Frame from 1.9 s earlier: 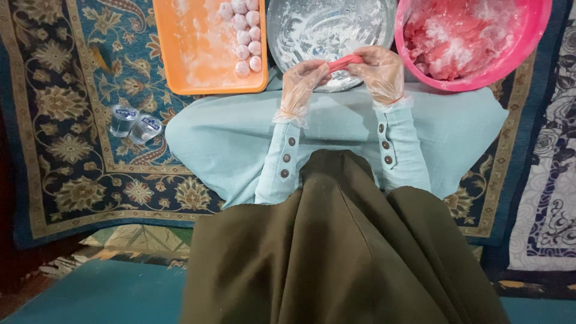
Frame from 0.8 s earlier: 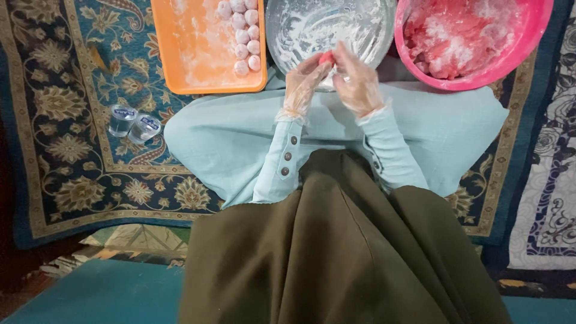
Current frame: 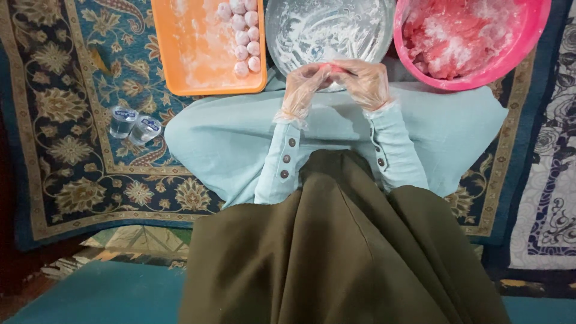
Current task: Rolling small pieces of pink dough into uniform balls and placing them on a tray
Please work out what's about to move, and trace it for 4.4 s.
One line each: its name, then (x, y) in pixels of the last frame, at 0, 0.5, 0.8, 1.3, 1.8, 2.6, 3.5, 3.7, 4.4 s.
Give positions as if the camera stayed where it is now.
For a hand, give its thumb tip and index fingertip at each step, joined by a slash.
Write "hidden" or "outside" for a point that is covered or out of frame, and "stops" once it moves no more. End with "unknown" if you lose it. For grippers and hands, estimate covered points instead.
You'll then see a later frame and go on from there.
small piece of pink dough: (334, 68) (338, 65) (339, 63) (340, 61) (335, 50) (330, 73) (338, 66) (341, 64) (326, 58)
left hand: (328, 67)/(330, 67) (328, 63)/(329, 62) (327, 63)/(326, 61) (321, 62)/(320, 60) (315, 57)/(325, 53) (327, 74)/(333, 70) (323, 66)/(325, 65) (319, 65)/(322, 65) (320, 62)/(327, 52)
right hand: (331, 74)/(332, 62) (346, 62)/(345, 58) (350, 59)/(350, 54) (354, 58)/(358, 49) (349, 59)/(341, 44) (327, 81)/(327, 63) (351, 61)/(351, 57) (357, 60)/(354, 56) (338, 78)/(334, 48)

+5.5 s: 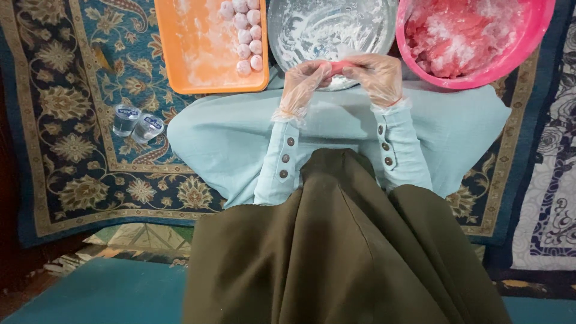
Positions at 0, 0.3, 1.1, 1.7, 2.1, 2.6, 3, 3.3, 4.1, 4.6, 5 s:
small piece of pink dough: (337, 67) (338, 65) (337, 49) (336, 62) (338, 67) (340, 63) (339, 59) (333, 48) (325, 68) (339, 69) (341, 66)
left hand: (328, 65)/(330, 65) (322, 63)/(324, 63) (319, 61)/(330, 51) (333, 66)/(336, 55) (332, 63)/(333, 63) (324, 60)/(326, 59) (316, 60)/(317, 58) (315, 57)/(322, 50) (334, 74)/(330, 64) (330, 64)/(330, 64) (326, 63)/(327, 62)
right hand: (340, 68)/(342, 60) (349, 63)/(349, 57) (353, 59)/(353, 40) (330, 73)/(337, 42) (336, 71)/(340, 59) (354, 58)/(358, 53) (362, 53)/(366, 46) (349, 62)/(349, 43) (333, 77)/(325, 59) (336, 73)/(337, 63) (341, 67)/(341, 63)

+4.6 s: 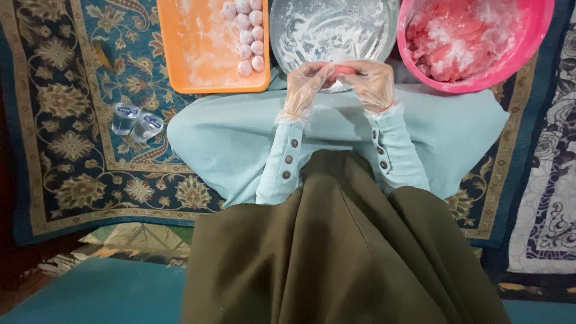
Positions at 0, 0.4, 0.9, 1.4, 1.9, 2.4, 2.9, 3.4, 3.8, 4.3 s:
small piece of pink dough: (340, 70) (342, 67) (344, 64) (346, 59) (325, 58) (336, 71) (341, 67) (342, 64) (338, 55) (334, 66)
left hand: (331, 65)/(332, 65) (327, 65)/(328, 63) (324, 62)/(324, 62) (323, 61)/(329, 56) (328, 67)/(323, 52) (332, 70)/(334, 66) (328, 65)/(329, 63) (320, 62)/(322, 63) (326, 63)/(330, 56) (332, 71)/(333, 60)
right hand: (337, 75)/(338, 65) (342, 68)/(342, 64) (357, 65)/(357, 58) (362, 55)/(361, 48) (341, 78)/(334, 48) (331, 80)/(333, 62) (350, 66)/(350, 58) (361, 62)/(365, 53) (354, 63)/(347, 52) (328, 78)/(339, 46)

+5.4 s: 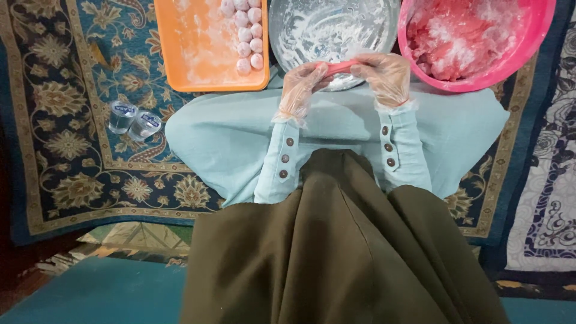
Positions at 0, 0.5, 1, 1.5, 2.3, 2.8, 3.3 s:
small piece of pink dough: (339, 67) (342, 64) (328, 67) (334, 74) (341, 71) (337, 61) (318, 61)
right hand: (351, 66)/(356, 57) (359, 58)/(358, 53) (328, 75)/(341, 43) (335, 77)/(333, 67) (351, 70)/(353, 63) (353, 67)/(342, 57) (336, 81)/(330, 57)

